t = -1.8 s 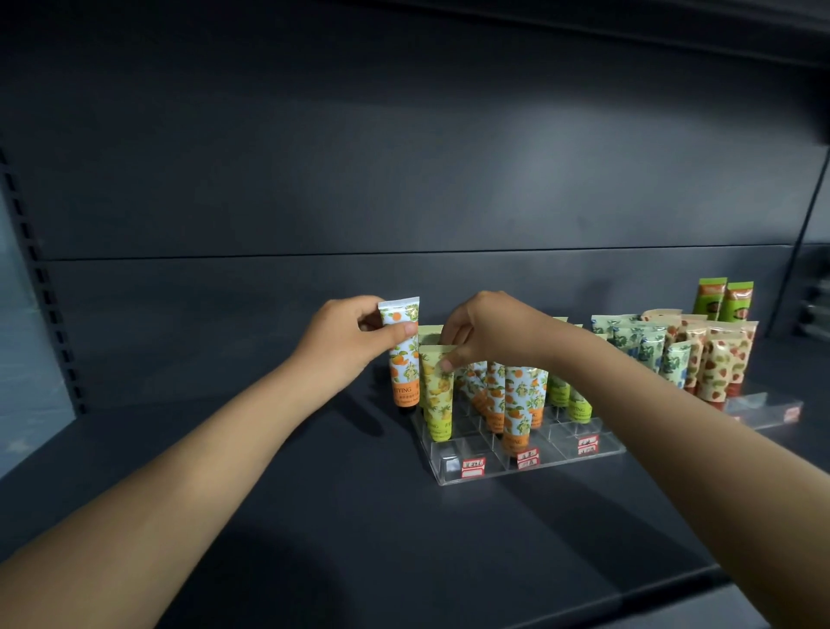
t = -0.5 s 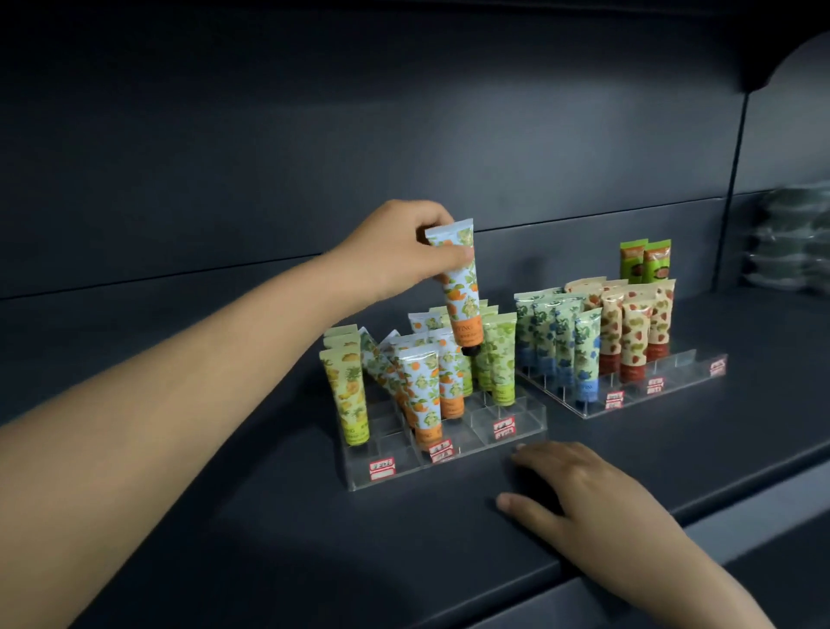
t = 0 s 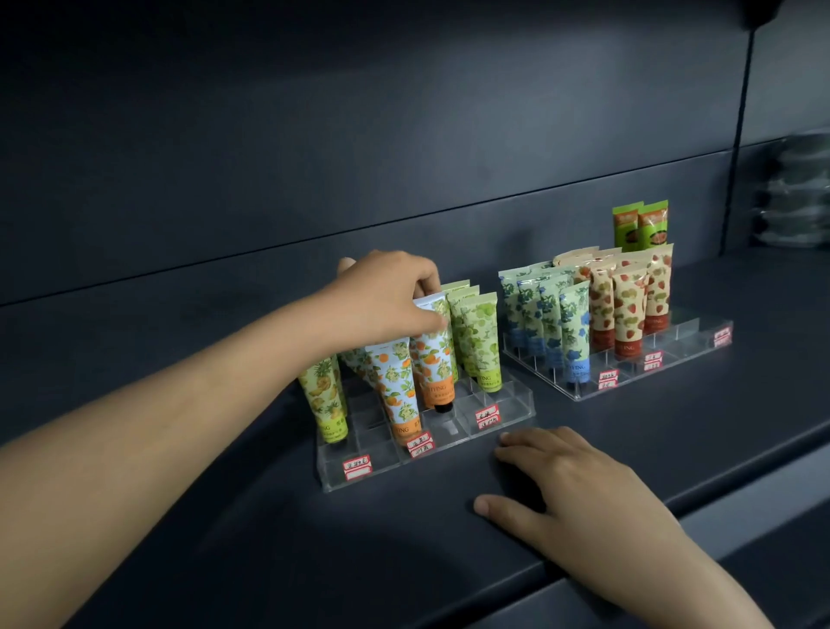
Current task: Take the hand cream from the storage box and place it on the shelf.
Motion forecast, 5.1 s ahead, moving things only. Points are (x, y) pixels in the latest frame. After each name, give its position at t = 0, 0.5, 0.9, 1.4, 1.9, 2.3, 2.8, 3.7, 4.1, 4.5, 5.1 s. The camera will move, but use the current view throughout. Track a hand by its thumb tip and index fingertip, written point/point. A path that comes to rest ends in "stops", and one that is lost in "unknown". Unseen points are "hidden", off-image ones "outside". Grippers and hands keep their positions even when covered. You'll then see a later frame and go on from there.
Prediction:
blue orange-print hand cream tube: (433, 353) (435, 377) stops
blue orange-print hand cream tube: hidden hidden hidden (364, 348) (364, 348) (364, 348) (366, 347) (390, 324) (398, 320) stops
blue orange-print hand cream tube: hidden hidden hidden hidden hidden hidden (331, 329) (346, 323) (354, 322) stops
left hand: (452, 319)/(440, 307) (455, 343)/(438, 326) (455, 311)/(429, 311) (343, 245)/(337, 263) (339, 293)/(336, 301) (349, 317)/(349, 321) (355, 324)/(348, 325) (383, 313)/(361, 311) (386, 321)/(378, 314) (390, 326)/(375, 318) (384, 303)/(365, 312)
right hand: (463, 492)/(467, 431) (462, 488)/(468, 426) (461, 490)/(465, 427) (461, 310)/(461, 306) (355, 287)/(355, 282) (362, 323)/(361, 317) (358, 334)/(358, 326) (385, 322)/(385, 319) (394, 319)/(397, 316) stops

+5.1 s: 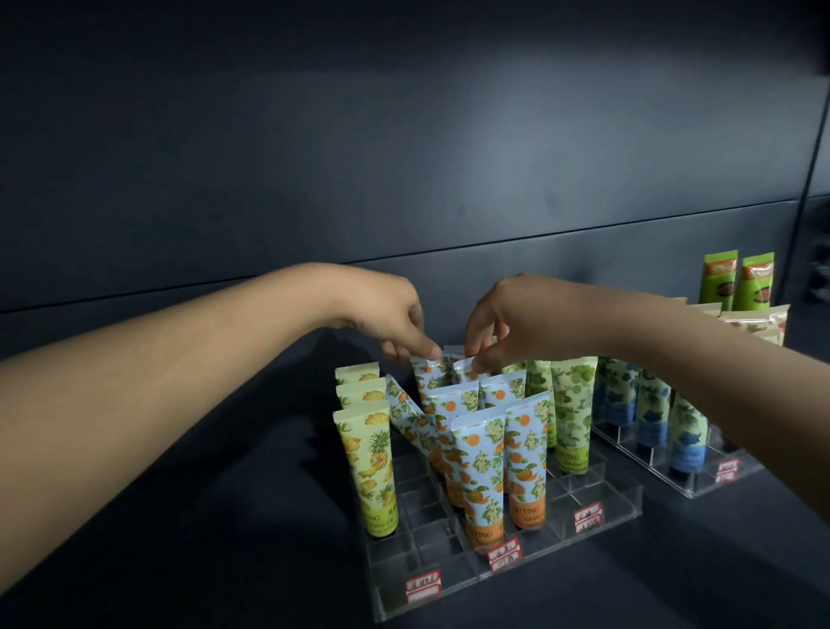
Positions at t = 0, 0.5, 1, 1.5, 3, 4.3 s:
blue orange-print hand cream tube: (412, 420) (412, 420) (412, 422) (413, 417) (433, 398) hidden
left hand: (447, 350)/(420, 358) (421, 366)/(409, 371) (394, 392)/(395, 389) (422, 378)/(416, 370) (450, 323)/(437, 323) unknown
right hand: (461, 369)/(460, 363) (442, 331)/(446, 335) (453, 357)/(452, 359) (457, 366)/(456, 366) (458, 338)/(464, 342) unknown

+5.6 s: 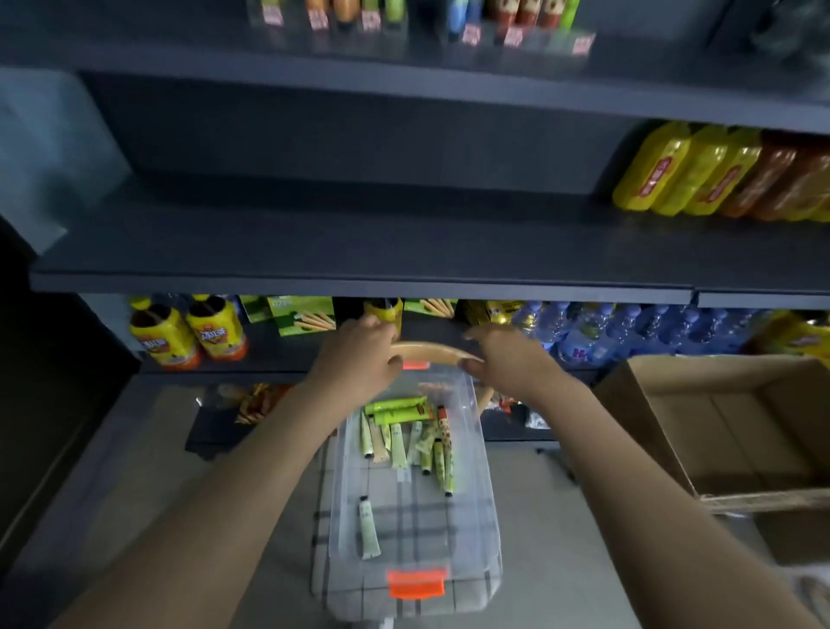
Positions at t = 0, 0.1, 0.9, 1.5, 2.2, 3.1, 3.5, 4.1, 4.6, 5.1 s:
yellow pineapple hand cream tube: (398, 445) (398, 445) (398, 445) (397, 448) (397, 443) (404, 378) (373, 299) outside outside outside
yellow pineapple hand cream tube: (427, 438) (427, 438) (427, 438) (430, 436) (426, 439) (458, 370) (451, 306) outside outside outside
left hand: (400, 354)/(393, 335) (393, 371)/(387, 355) (386, 456)/(382, 459) (409, 457)/(399, 473) (384, 441)/(389, 440) (429, 331)/(422, 328) (384, 252)/(403, 246) outside outside outside
right hand: (457, 360)/(462, 337) (450, 381)/(453, 358) (423, 449)/(428, 459) (423, 442)/(426, 452) (434, 436)/(436, 440) (464, 322)/(450, 343) (446, 245)/(444, 286) outside outside outside

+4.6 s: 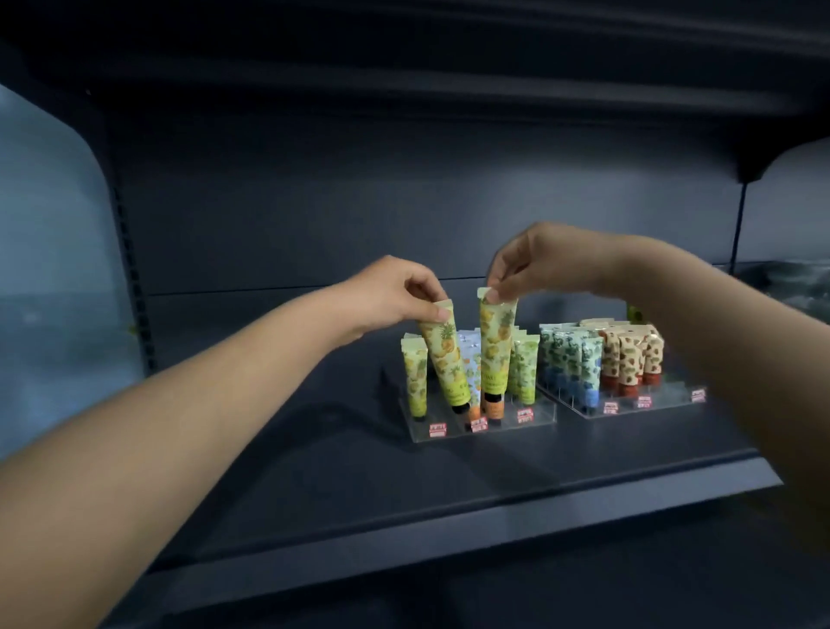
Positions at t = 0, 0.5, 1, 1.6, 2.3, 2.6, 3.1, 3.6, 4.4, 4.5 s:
yellow pineapple hand cream tube: (447, 357) (416, 361) (422, 375) (423, 375) (418, 380) (419, 380) (422, 381) (419, 377) (423, 388) (423, 389)
yellow pineapple hand cream tube: (497, 344) (459, 287) (435, 292) (430, 324) (431, 352) (433, 359) stops
left hand: (451, 320)/(449, 312) (423, 331)/(426, 324) (431, 349)/(434, 340) (432, 349)/(435, 340) (428, 353)/(431, 343) stops
right hand: (482, 298)/(487, 297) (450, 254)/(453, 254) (434, 266)/(435, 265) (423, 303)/(425, 303) (421, 333)/(425, 332) (424, 340)/(426, 338) (424, 338)/(424, 336) (447, 311)/(444, 298) (468, 344)/(465, 325) (467, 344)/(465, 326)

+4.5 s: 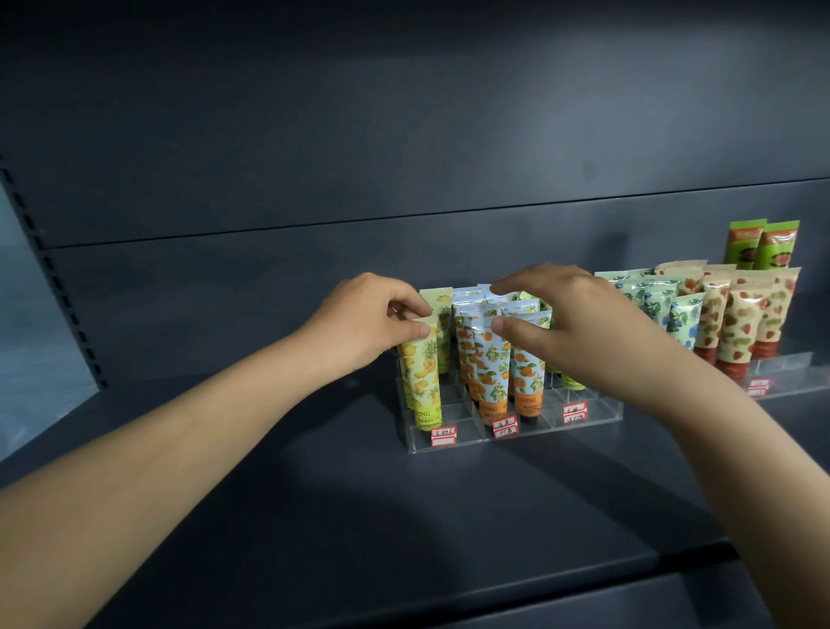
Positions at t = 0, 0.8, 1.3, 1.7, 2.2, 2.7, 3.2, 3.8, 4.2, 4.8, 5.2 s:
left hand: (433, 330)/(433, 314) (430, 317)/(429, 304) (388, 326)/(383, 276) (378, 518)/(362, 417) unknown
right hand: (489, 314)/(485, 282) (496, 320)/(497, 285) (493, 321)/(503, 272) (577, 463)/(581, 357) outside outside outside outside outside outside outside

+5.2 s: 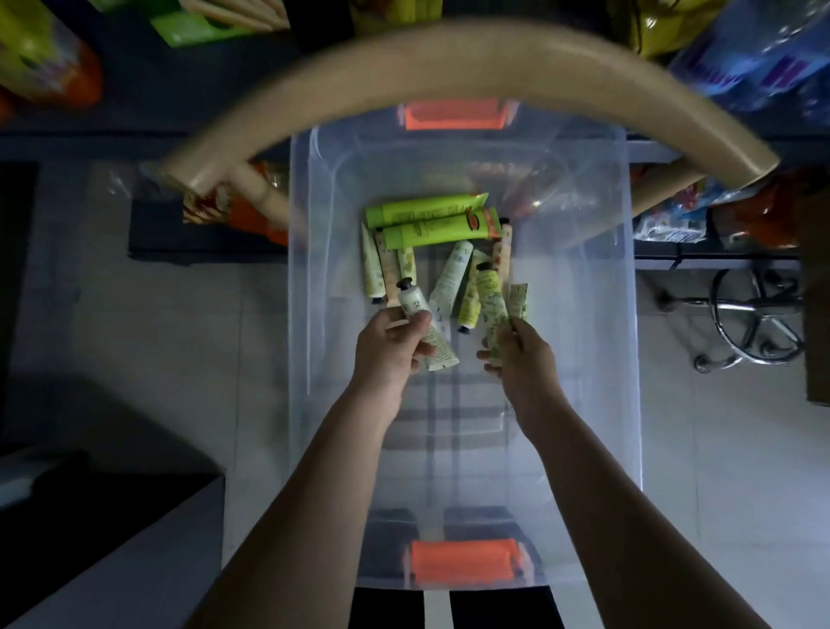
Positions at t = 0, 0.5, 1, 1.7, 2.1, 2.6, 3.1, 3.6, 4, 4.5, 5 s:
blueberry hand cream tube: (427, 326) (410, 284) hidden hidden hidden hidden hidden hidden hidden hidden hidden
green fruit-print hand cream tube: (493, 306) (567, 285) hidden hidden hidden hidden hidden hidden hidden hidden hidden
left hand: (428, 314)/(424, 316) (340, 211)/(398, 263) unknown
right hand: (502, 327)/(486, 325) (611, 283)/(598, 305) unknown

